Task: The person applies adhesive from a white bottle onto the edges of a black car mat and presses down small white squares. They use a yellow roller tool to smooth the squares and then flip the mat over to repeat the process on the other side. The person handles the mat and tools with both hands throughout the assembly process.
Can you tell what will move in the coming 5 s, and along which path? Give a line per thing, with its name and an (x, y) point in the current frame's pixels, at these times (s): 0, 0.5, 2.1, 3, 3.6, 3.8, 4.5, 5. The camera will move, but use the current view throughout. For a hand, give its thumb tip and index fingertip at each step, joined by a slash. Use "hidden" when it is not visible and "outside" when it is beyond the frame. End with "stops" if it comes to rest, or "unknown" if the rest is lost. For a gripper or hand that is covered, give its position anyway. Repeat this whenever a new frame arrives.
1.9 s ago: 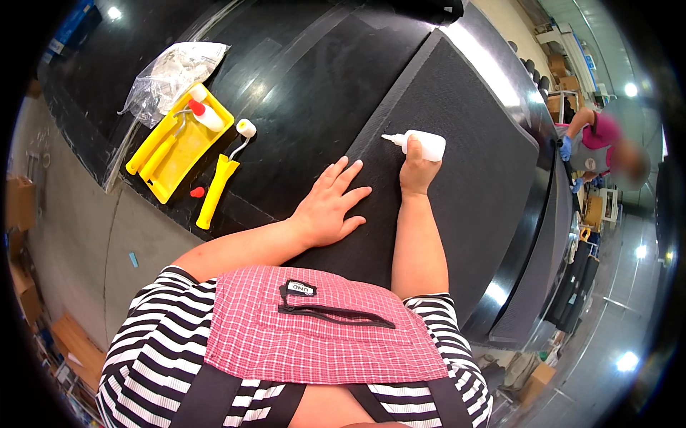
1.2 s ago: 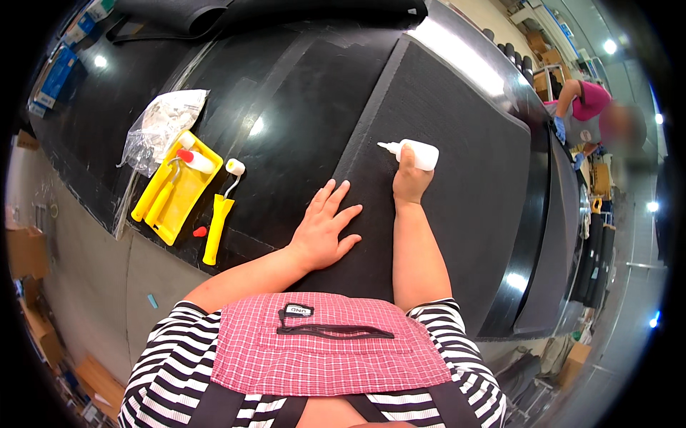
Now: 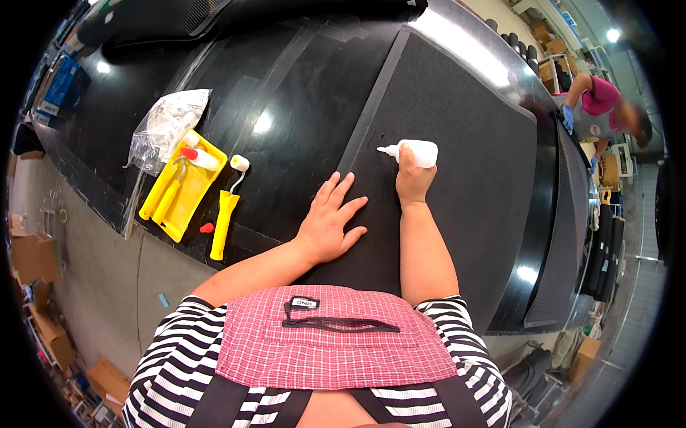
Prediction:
white glue bottle: (416, 153) (411, 151) (420, 144) (430, 150) (311, 162) (310, 163) stops
right hand: (406, 145)/(402, 146) (400, 145)/(397, 145) (411, 135)/(406, 136) (422, 143)/(415, 142) (325, 153)/(320, 176) (323, 151)/(315, 173) (340, 188)/(320, 223) (343, 215)/(329, 246)

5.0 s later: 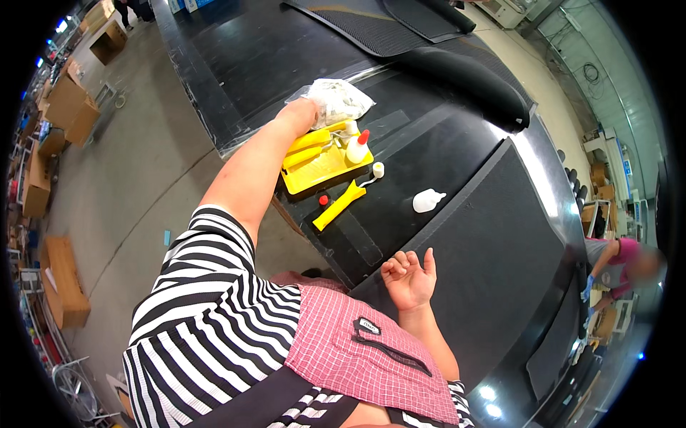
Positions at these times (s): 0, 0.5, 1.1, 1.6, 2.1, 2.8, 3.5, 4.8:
small white square label: hidden hidden hidden hidden hidden hidden (416, 271) (464, 212)
left hand: (312, 119)/(313, 118) (310, 120)/(311, 120) (310, 117)/(307, 116) (312, 117)/(308, 115) (317, 116)/(313, 109) (312, 110)/(309, 111) (401, 275)/(400, 276) (443, 242)/(452, 231)
right hand: (430, 247)/(415, 263) (430, 258)/(417, 274) (418, 263)/(407, 275) (413, 263)/(403, 274) (407, 262)/(398, 273) (402, 263)/(394, 274) (408, 271)/(410, 263) (468, 209)/(469, 212)

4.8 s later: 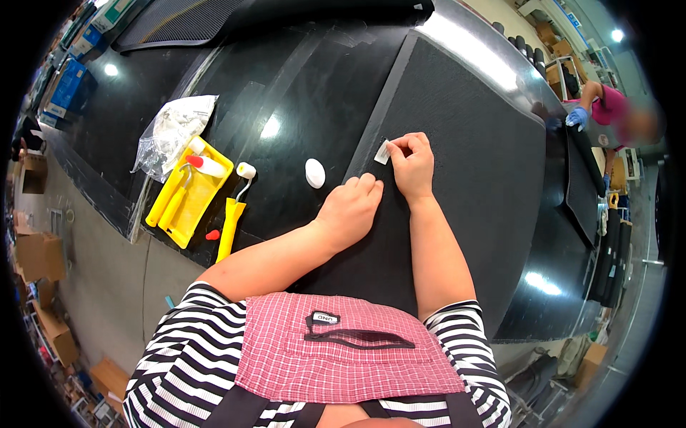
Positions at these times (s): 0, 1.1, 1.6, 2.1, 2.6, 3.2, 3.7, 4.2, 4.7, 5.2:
yellow-handled roller: (233, 217) (233, 217) (233, 217) (233, 217) (235, 206) (257, 205) (331, 254) (381, 233) (385, 194) (384, 183)
left hand: (373, 203)/(378, 184) (385, 184)/(380, 160) (384, 183)/(381, 162) (316, 251)/(305, 248) (239, 239)/(231, 228) (261, 229)/(254, 222) (245, 265)/(251, 253) (257, 239)/(260, 235) (346, 258)/(361, 252) (343, 262)/(359, 257)
right hand: (390, 145)/(393, 148) (390, 142)/(395, 140) (397, 134)/(401, 137) (393, 228)/(393, 233) (372, 242)/(375, 246) (331, 248)/(329, 245) (311, 271)/(309, 255) (372, 248)/(384, 225) (380, 203)/(395, 182) (377, 199)/(392, 176)

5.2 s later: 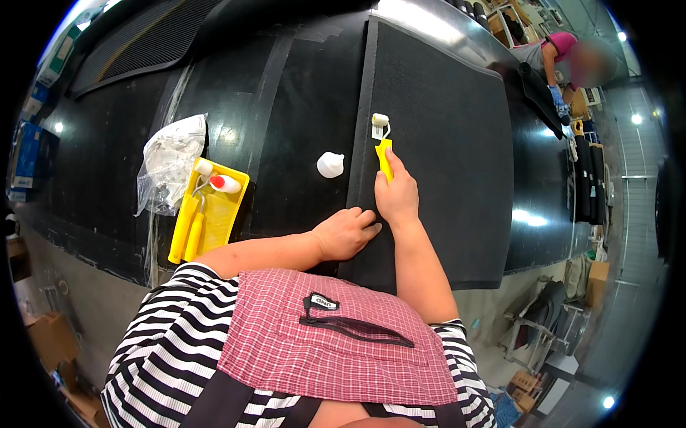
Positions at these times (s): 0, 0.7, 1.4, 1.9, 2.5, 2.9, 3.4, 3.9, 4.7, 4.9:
yellow-handled roller: (385, 158) (385, 164) (386, 168) (383, 177) (386, 171) (385, 149) (387, 168) (387, 185) (426, 158) (426, 221)
right hand: (383, 173)/(389, 151) (384, 178)/(390, 155) (385, 182)/(391, 161) (383, 195)/(390, 171) (387, 185)/(392, 164) (386, 163)/(392, 142) (389, 182)/(395, 160) (390, 197)/(396, 174) (422, 176)/(435, 152) (424, 233)/(416, 221)

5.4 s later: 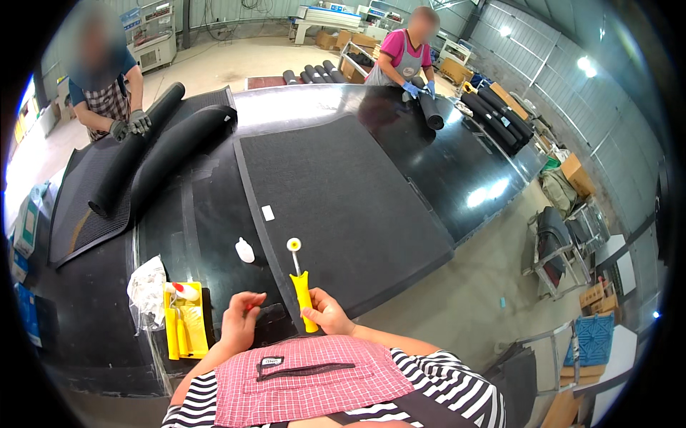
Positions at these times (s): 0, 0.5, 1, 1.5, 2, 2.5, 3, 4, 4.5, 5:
white glue bottle: (244, 250) (244, 250) (244, 250) (244, 250) (244, 250) (245, 247) (195, 207) (202, 250) (195, 264) (193, 268)
yellow-handled roller: (302, 291) (266, 307) (229, 307) (224, 310) stops
small red bottle cap: (252, 307) (229, 328) (188, 329) (186, 319) (184, 309) (182, 299) stops
left hand: (256, 308)/(255, 297) (240, 336)/(229, 337) (189, 330)/(182, 320) (183, 302)/(176, 291) (182, 297)/(178, 288) (180, 304)/(172, 289) (205, 335)/(196, 327) (251, 351)/(244, 340) (251, 357)/(244, 345) (287, 325)/(282, 312)
right hand: (302, 308)/(299, 301) (279, 327)/(275, 309) (237, 321)/(244, 312) (229, 318)/(242, 315) (250, 310)/(253, 303) (248, 251)/(252, 236) (210, 199)/(206, 181) (210, 251)/(208, 242) (207, 269)/(196, 242) (387, 233)/(389, 226)

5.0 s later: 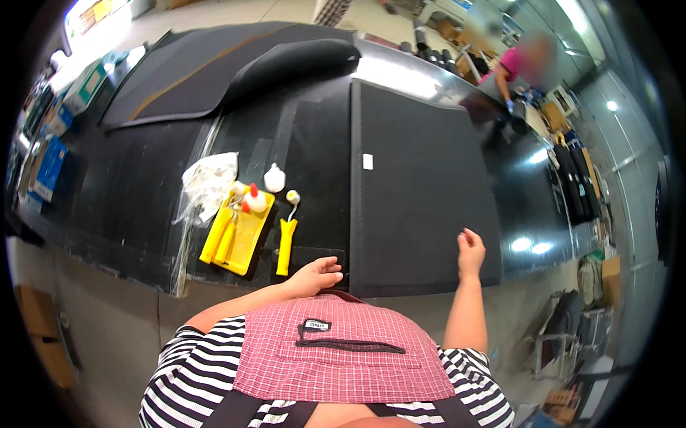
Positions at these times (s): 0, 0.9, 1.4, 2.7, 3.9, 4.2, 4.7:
black car mat: (423, 187) (440, 188) (440, 118) (441, 103) (441, 103) (441, 103) hidden
left hand: (342, 276)/(337, 261) (366, 256)/(356, 234) (398, 120)/(384, 103) (429, 264)/(440, 251) (434, 389)/(444, 395) (445, 421)/(452, 423) (454, 423)/(453, 427)
right hand: (460, 235)/(464, 230) (497, 255)/(493, 250) (501, 150)/(504, 143) (446, 240)/(448, 228) (427, 401)/(429, 397) outside outside/(345, 427)

